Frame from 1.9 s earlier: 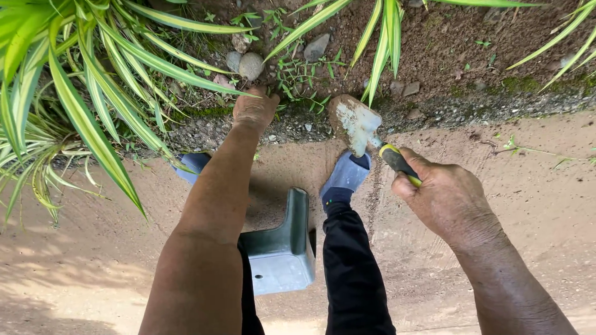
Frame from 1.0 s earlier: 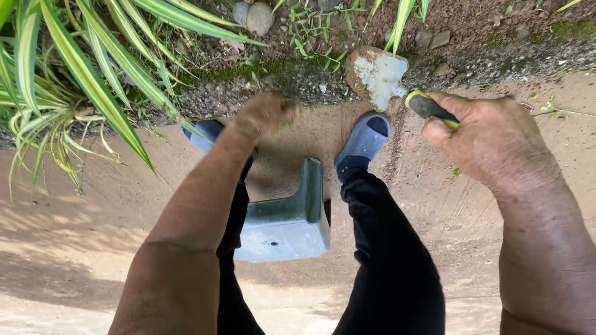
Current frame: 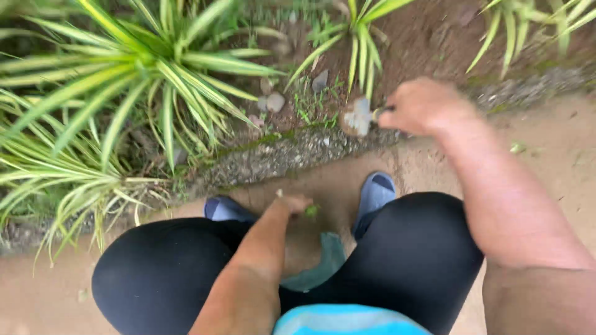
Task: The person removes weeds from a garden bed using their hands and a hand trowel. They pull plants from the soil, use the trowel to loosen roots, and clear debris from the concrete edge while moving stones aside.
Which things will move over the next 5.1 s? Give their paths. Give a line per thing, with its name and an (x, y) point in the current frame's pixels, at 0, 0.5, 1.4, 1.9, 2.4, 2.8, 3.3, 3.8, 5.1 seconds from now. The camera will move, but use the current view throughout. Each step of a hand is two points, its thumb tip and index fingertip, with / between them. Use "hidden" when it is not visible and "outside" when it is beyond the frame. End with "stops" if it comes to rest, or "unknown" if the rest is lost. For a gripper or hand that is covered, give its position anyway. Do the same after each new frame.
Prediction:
hand trowel with black and yellow handle: (367, 116) (361, 123) (367, 117) (321, 136) (314, 140) (343, 132) (338, 127) (390, 96) (390, 89)
bunch of green weeds: (309, 102) (309, 102) (309, 102) (299, 100) (289, 98) (318, 91) (312, 82) (322, 82) (326, 15)
left hand: (310, 202)/(305, 203) (282, 144)/(274, 138) (291, 95)/(292, 97) (283, 92)/(279, 92) (268, 87)/(268, 89) (320, 101)/(308, 85) (308, 96)/(304, 84) (320, 98)/(312, 80) (326, 23)/(316, 10)
right hand: (386, 125)/(391, 117) (374, 129)/(381, 121) (394, 122)/(392, 111) (339, 152)/(338, 139) (331, 162)/(326, 143) (361, 159)/(357, 141) (350, 156)/(346, 129) (394, 116)/(394, 102) (391, 119)/(398, 102)

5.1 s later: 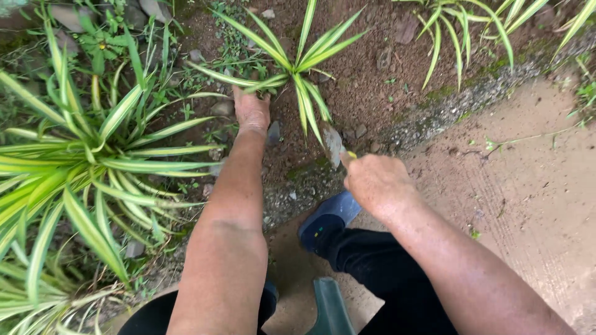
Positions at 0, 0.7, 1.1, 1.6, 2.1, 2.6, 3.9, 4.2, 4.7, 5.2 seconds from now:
hand trowel with black and yellow handle: (339, 151) (338, 149) (339, 147) (339, 147) (340, 151) (332, 157) (326, 154) (329, 154) (331, 152) (322, 152)
bunch of green weeds: (255, 86) (246, 66) (252, 70) (253, 70) (267, 69) (256, 123) hidden hidden hidden (206, 155)
angular blue-grey stone: (274, 133) (274, 133) (274, 133) (274, 133) (274, 133) (267, 140) (283, 113) (283, 113) hidden hidden
oval brown stone: (222, 109) (222, 109) (222, 109) (222, 109) (222, 109) (222, 109) hidden hidden (282, 112) (309, 121)
left hand: (262, 87)/(249, 77) (246, 64)/(247, 63) (252, 64)/(249, 62) (264, 67)/(258, 60) (268, 58)/(267, 56) (262, 120)/(256, 118) (231, 119)/(214, 107) (220, 122)/(203, 119) (291, 119)/(284, 111) (214, 149)/(201, 151)
right hand: (350, 183)/(352, 160) (349, 187)/(347, 159) (352, 187)/(349, 157) (350, 185)/(351, 163) (353, 187)/(351, 160) (344, 187)/(342, 164) (340, 184)/(336, 163) (342, 184)/(337, 162) (342, 183)/(338, 158) (331, 180)/(327, 158)

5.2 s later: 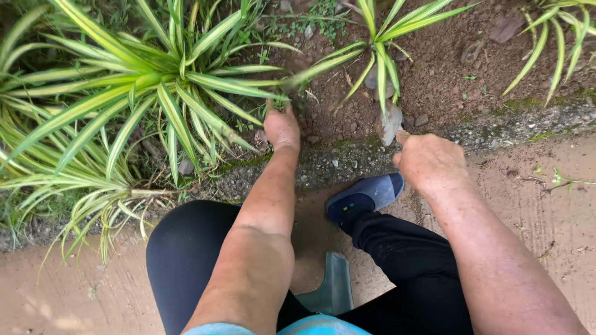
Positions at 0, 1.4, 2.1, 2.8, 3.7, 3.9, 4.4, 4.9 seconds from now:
hand trowel with black and yellow handle: (395, 128) (401, 127) (347, 118) (335, 127) (316, 150) (323, 160) (321, 176) (312, 166)
bunch of green weeds: (277, 102) (300, 81) (296, 82) (262, 89) (247, 159) (244, 176) hidden hidden
left hand: (286, 99)/(273, 98) (309, 84)/(297, 73) (300, 85)/(293, 82) (237, 90)/(233, 81) (275, 150)/(265, 154) (247, 184)/(240, 182) (250, 147)/(252, 134) (290, 116)/(293, 103)
right hand: (395, 158)/(397, 136) (399, 161)/(409, 137) (362, 150)/(362, 123) (349, 156)/(351, 133) (342, 188)/(337, 157) (345, 203)/(343, 167) (338, 211)/(342, 182) (326, 196)/(328, 176)

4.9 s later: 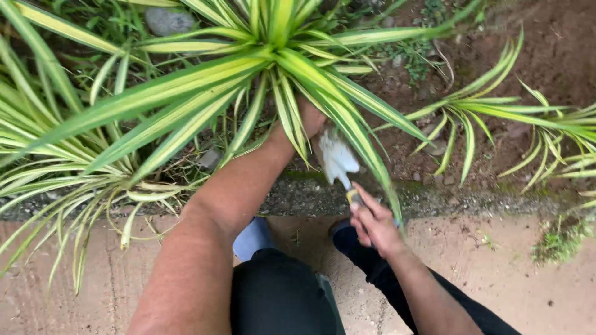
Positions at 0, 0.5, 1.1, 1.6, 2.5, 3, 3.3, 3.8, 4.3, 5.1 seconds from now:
hand trowel with black and yellow handle: (341, 171) (334, 151) (330, 128) (350, 122) (323, 142) (344, 134) (315, 138) (307, 98) (276, 3) outside
bunch of green weeds: hidden hidden hidden hidden hidden hidden hidden hidden (276, 86) (264, 104)
left hand: (325, 107)/(331, 95) (309, 70)/(308, 52) (320, 79)/(317, 62) (261, 106)/(249, 90) (255, 71)/(269, 58) (239, 92)/(236, 77) (269, 111)/(266, 87) (207, 94)/(203, 83) (272, 99)/(273, 72) (258, 112)/(262, 106)
right hand: (354, 208)/(353, 186) (341, 184)/(346, 162) (337, 158)/(341, 134) (359, 154)/(364, 141) (330, 167)/(331, 142) (356, 171)/(354, 144) (328, 169)/(327, 140) (350, 124)/(324, 97) (329, 45)/(304, 6) (335, 44)/outside

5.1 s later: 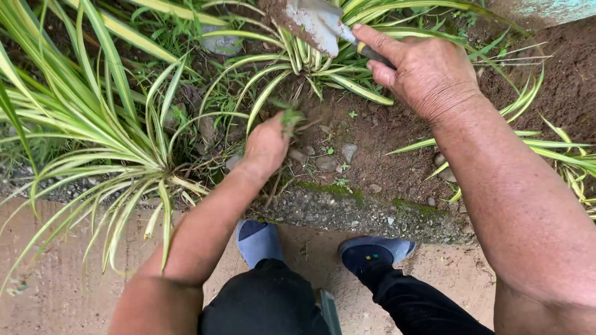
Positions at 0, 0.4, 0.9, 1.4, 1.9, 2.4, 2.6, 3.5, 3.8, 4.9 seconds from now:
hand trowel with black and yellow handle: (333, 27) (330, 30) (335, 30) (329, 33) (323, 40) (318, 42) (326, 45) (323, 34) (315, 47) (370, 210)
bunch of green weeds: (291, 118) (271, 95) (307, 124) (327, 98) (323, 99) (337, 126) (334, 110) (332, 144) (279, 112) (276, 140)
left hand: (285, 125)/(288, 121) (255, 90)/(251, 83) (311, 132)/(302, 120) (305, 101)/(314, 81) (302, 101)/(308, 78) (315, 114)/(328, 103) (326, 105)/(335, 98) (326, 151)/(320, 148) (257, 107)/(260, 110) (271, 156)/(273, 138)
right hand: (371, 72)/(358, 30) (365, 70)/(351, 30) (370, 72)/(358, 33) (369, 71)/(353, 31) (360, 75)/(344, 31) (354, 83)/(340, 38) (354, 94)/(346, 47) (346, 86)/(344, 41) (344, 90)/(342, 48) (386, 245)/(383, 215)

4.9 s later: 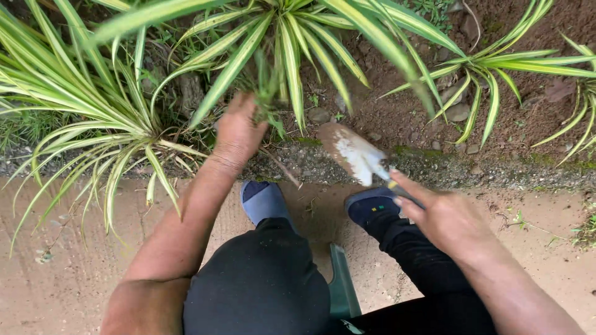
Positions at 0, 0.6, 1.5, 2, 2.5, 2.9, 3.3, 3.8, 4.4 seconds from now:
hand trowel with black and yellow handle: (372, 165) (321, 165) (383, 159) (395, 168) (354, 173) (358, 152) (371, 169) (373, 171) outside
bunch of green weeds: (267, 100) (296, 113) (334, 113) (334, 113) (341, 123) (345, 103) (292, 86) (298, 102) outside
left hand: (265, 119)/(264, 99) (271, 127)/(275, 111) (312, 110)/(321, 98) (327, 128)/(312, 112) (313, 131)/(316, 122) (311, 109)/(322, 95) (290, 99)/(290, 92) (286, 120)/(280, 95) outside
right hand: (391, 201)/(387, 170) (343, 191)/(336, 170) (399, 185)/(395, 162) (410, 187)/(404, 168) (370, 199)/(367, 174) (376, 186)/(374, 162) (389, 207)/(385, 177) (387, 196)/(384, 170) (591, 191)/outside

